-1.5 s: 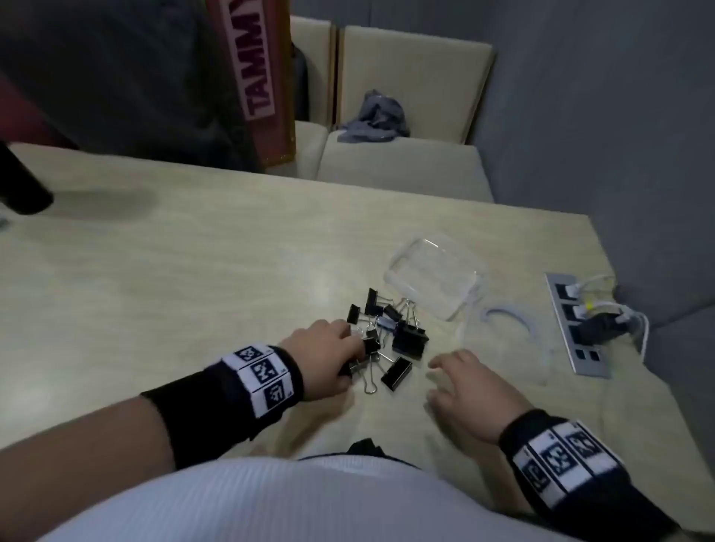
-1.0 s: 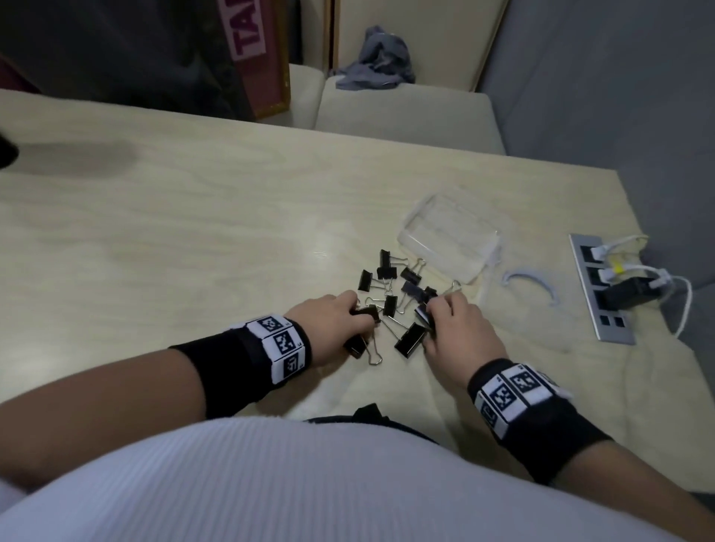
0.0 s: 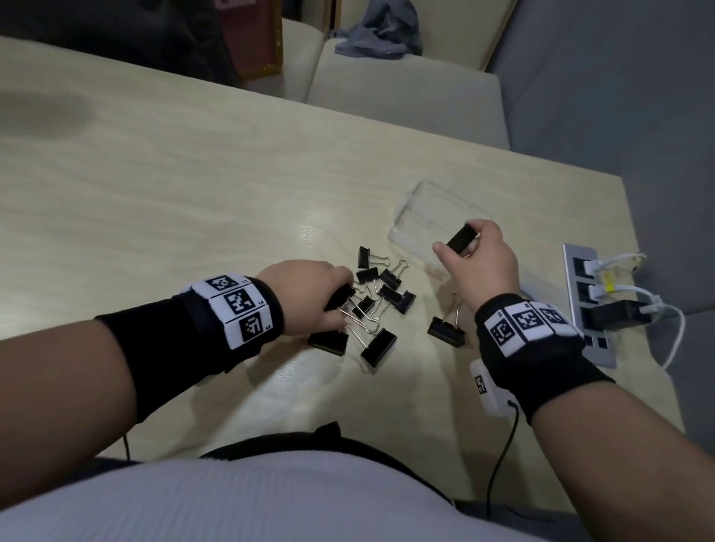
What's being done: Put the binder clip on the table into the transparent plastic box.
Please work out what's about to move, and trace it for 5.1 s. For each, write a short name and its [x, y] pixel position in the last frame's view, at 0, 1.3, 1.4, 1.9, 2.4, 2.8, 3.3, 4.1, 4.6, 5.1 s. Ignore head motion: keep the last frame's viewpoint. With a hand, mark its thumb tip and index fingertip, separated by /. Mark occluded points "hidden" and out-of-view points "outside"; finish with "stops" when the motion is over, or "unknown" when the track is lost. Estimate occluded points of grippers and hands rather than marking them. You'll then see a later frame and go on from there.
transparent plastic box: [438, 226] [420, 274] stops
large black binder clip: [463, 238] [443, 299] [438, 297] [433, 305] [444, 305] stops
large black binder clip: [340, 297] [391, 276] [388, 276] [376, 278] stops
large black binder clip: [379, 348] [379, 348] [379, 348] [379, 348] [359, 400] [412, 330] [416, 290] stops
large black binder clip: [328, 342] [328, 342] [328, 342] [328, 342] [319, 359] [340, 312] [403, 274] [395, 280] stops
large black binder clip: [447, 332] [447, 332] [447, 332] [447, 332] [447, 332] [447, 332] [447, 332] [435, 364] [429, 291] [428, 305]
left hand: [343, 314]/[348, 282] [384, 274]/[383, 248] [380, 274]/[378, 249] [354, 288]/[360, 270] [315, 366]/[333, 339] [345, 325]/[355, 294] [404, 282]/[415, 260] [387, 291]/[394, 269] [369, 288]/[379, 256] [370, 290]/[381, 257]
right hand: [439, 240]/[470, 220] [448, 287]/[449, 282] [445, 284]/[446, 283] [443, 297]/[448, 282] [357, 410]/[360, 380] [410, 341]/[409, 317] [447, 332]/[438, 316] [422, 373]/[427, 351] [423, 299]/[444, 279] [419, 309]/[422, 299]

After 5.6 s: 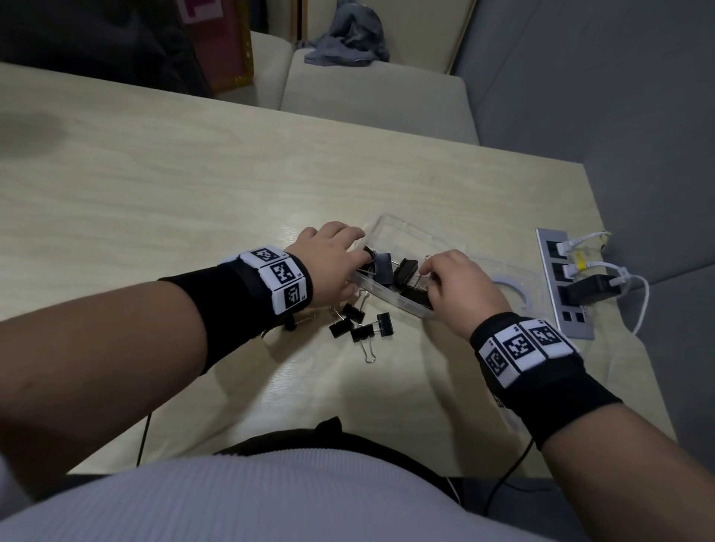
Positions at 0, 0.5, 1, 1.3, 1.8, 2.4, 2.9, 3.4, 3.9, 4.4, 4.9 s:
large black binder clip: [383, 268] [383, 268] [383, 268] [383, 268] [382, 263] [380, 305] stops
large black binder clip: [416, 295] [407, 289] [412, 287] [414, 289] [408, 288] [409, 327] stops
small black binder clip: [332, 289] [332, 289] [332, 289] [332, 289] [332, 289] [332, 289] [332, 289] [332, 289] [334, 290] [334, 305] [334, 321]
small black binder clip: [362, 332] [362, 332] [362, 332] [362, 332] [362, 332] [358, 339] [377, 334] [442, 237] [420, 271] stops
small black binder clip: [385, 324] [385, 324] [385, 324] [385, 324] [385, 324] [385, 324] [385, 324] [385, 324] [379, 326] [439, 265] [438, 279]
small black binder clip: hidden hidden hidden hidden hidden [289, 318] [303, 304] [370, 230] [390, 277] stops
left hand: [356, 285]/[367, 254] [357, 287]/[369, 256] [355, 287]/[368, 257] [355, 287]/[368, 258] [361, 304]/[383, 271] [294, 342]/[304, 295] [307, 317]/[312, 295] [389, 240]/[379, 222] [337, 295]/[343, 276] [332, 306]/[336, 294] [330, 335]/[334, 321]
right hand: [433, 281]/[422, 272] [428, 289]/[403, 272] [419, 288]/[399, 277] [431, 283]/[411, 263] [422, 292]/[411, 263] [358, 353]/[349, 318] [373, 340]/[371, 326] [433, 238]/[442, 231] [375, 341]/[370, 314] [429, 270]/[437, 252] [446, 293]/[439, 270]

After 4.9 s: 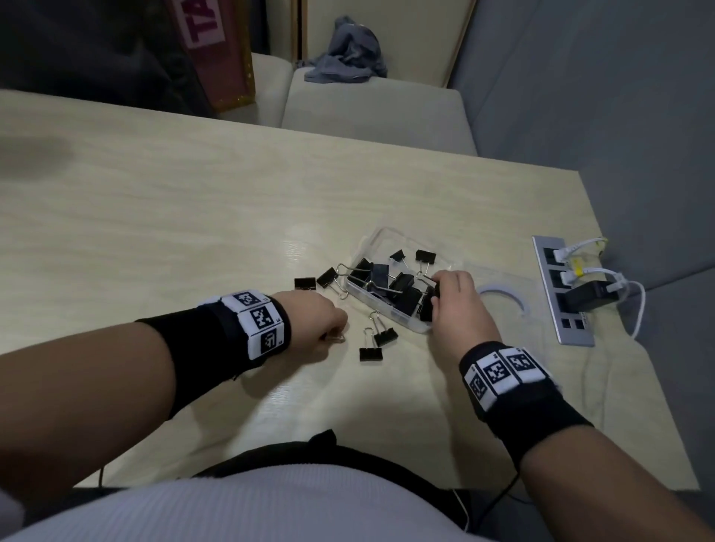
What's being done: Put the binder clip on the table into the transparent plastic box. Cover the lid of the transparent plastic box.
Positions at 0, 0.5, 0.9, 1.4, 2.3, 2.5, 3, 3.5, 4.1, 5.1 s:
transparent plastic box: [398, 279] [393, 315] [389, 311] [391, 306] [391, 306] [391, 306] [391, 306] [391, 306] [391, 306] [397, 305]
transparent lid with blue handle: [506, 311] [506, 311] [506, 311] [506, 311] [506, 311] [506, 311] [506, 311] [506, 311] [499, 315] [492, 328]
small black binder clip: [327, 277] [327, 277] [327, 277] [327, 277] [327, 277] [327, 277] [327, 277] [327, 277] [319, 313] [367, 262]
small black binder clip: [305, 284] [305, 284] [305, 284] [305, 284] [305, 284] [311, 290] [340, 285] [378, 278] stops
small black binder clip: [332, 333] [373, 261] [393, 274] [393, 274] [393, 274] [393, 274] [393, 274] [393, 274] [393, 274] hidden
small black binder clip: [385, 336] [385, 336] [385, 336] [381, 359] [421, 294] [421, 294] [421, 294] [421, 294] [421, 294] hidden
small black binder clip: [371, 354] [371, 354] [371, 354] [371, 361] [371, 374] [369, 377] [364, 386] [366, 368] [393, 297] [393, 297]
small black binder clip: [435, 289] [433, 295] [431, 300] [428, 309] stops
left hand: [327, 347]/[332, 333] [379, 265]/[384, 248] [317, 279]/[325, 266] [304, 346]/[304, 327] [327, 266]/[337, 246] [303, 303]/[317, 284] [314, 293]/[293, 286] [344, 255]/[350, 240] [316, 329]/[314, 306] [370, 323]/[373, 269]
right hand: [443, 303]/[435, 280] [428, 334]/[423, 310] [402, 320]/[402, 297] [363, 392]/[352, 383] [375, 385]/[370, 371] [381, 401]/[369, 374] [379, 396]/[375, 384] [356, 371]/[359, 355] [469, 307]/[474, 292] [495, 336]/[503, 317]

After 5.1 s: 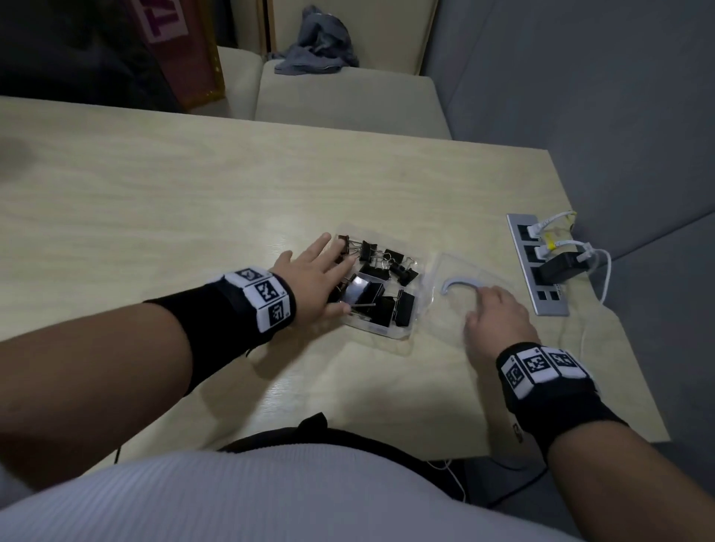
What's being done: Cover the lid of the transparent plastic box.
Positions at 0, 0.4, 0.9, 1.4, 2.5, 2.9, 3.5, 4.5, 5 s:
transparent plastic box: [377, 286] [364, 290] [361, 289] [359, 293] [353, 295] stops
transparent lid with blue handle: [469, 302] [460, 320] [459, 281] [365, 279] [360, 280] [360, 283] [358, 281] [356, 286] [356, 290]
small black binder clip: [343, 245] [329, 248] [329, 248] hidden hidden hidden hidden hidden hidden
left hand: [351, 305]/[352, 253] [339, 313]/[340, 260] [344, 290]/[342, 246] [330, 258]/[318, 277] [319, 250]/[310, 249] [318, 256]/[313, 263] [316, 250]/[307, 252] [310, 261]/[297, 265] [317, 267]/[293, 272]
right hand: [474, 310]/[481, 292] [471, 316]/[500, 303] [489, 272]/[512, 254] [408, 255]/[423, 217] [413, 289]/[414, 272] [418, 291]/[416, 275] [415, 289]/[414, 279] stops

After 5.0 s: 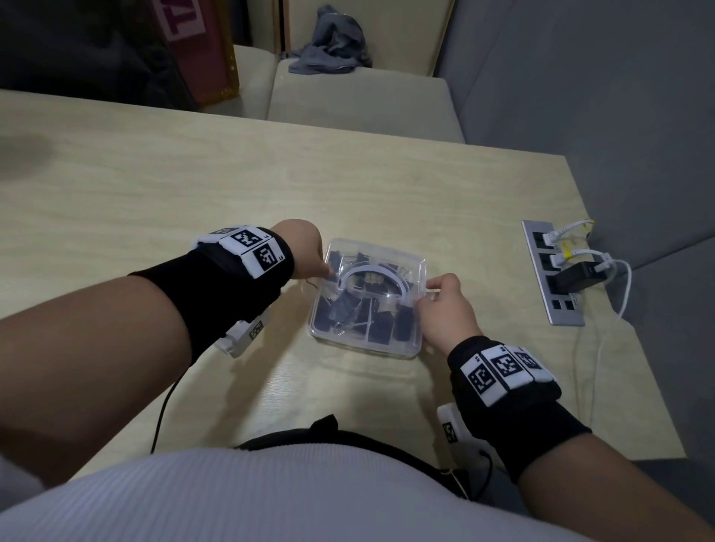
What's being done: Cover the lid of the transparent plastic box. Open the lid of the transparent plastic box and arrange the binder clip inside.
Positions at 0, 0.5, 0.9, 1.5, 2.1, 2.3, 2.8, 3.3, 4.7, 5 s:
transparent lid with blue handle: [370, 295] [370, 289] [366, 292] [363, 297] [424, 249] [426, 248] [435, 246] [432, 248] [427, 255] [428, 255]
left hand: [331, 270]/[307, 275] [328, 259]/[306, 270] [322, 262]/[297, 270] [297, 274]/[297, 277] [317, 300]/[301, 291] [315, 301]/[296, 298] [371, 312]/[343, 329] [354, 331]/[382, 301] [359, 307]/[348, 282] [353, 319]/[367, 284]
right hand: [426, 295]/[426, 285] [426, 291]/[430, 277] [421, 290]/[425, 274] [424, 288]/[432, 278] [476, 262]/[482, 255] [481, 262]/[486, 254] [487, 261]/[490, 253] [484, 264]/[488, 255] stops

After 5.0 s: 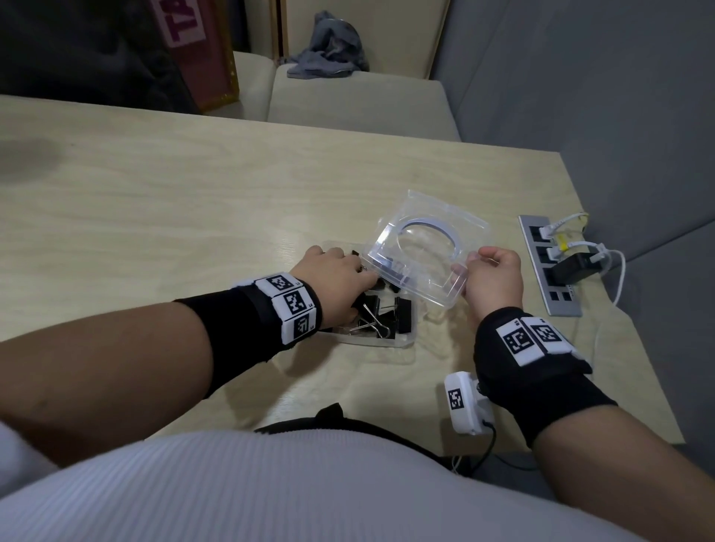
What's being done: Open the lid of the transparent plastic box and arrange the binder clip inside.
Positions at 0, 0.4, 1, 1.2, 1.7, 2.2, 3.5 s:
transparent lid with blue handle: [427, 248] [428, 247] [410, 259] [370, 275] [362, 288] [371, 290] [371, 290]
large black binder clip: [365, 304] [359, 306] [350, 309] stops
left hand: [355, 310]/[368, 277] [354, 308]/[340, 303] [332, 235]/[321, 244] [336, 221]/[322, 239] [319, 268]/[314, 239] [327, 275]/[318, 249] [323, 283]/[308, 296]
right hand: [477, 257]/[480, 248] [479, 258]/[482, 250] [464, 263]/[467, 253] [430, 268]/[428, 256] [418, 284]/[415, 266] [428, 288]/[423, 273] [432, 289]/[429, 278]

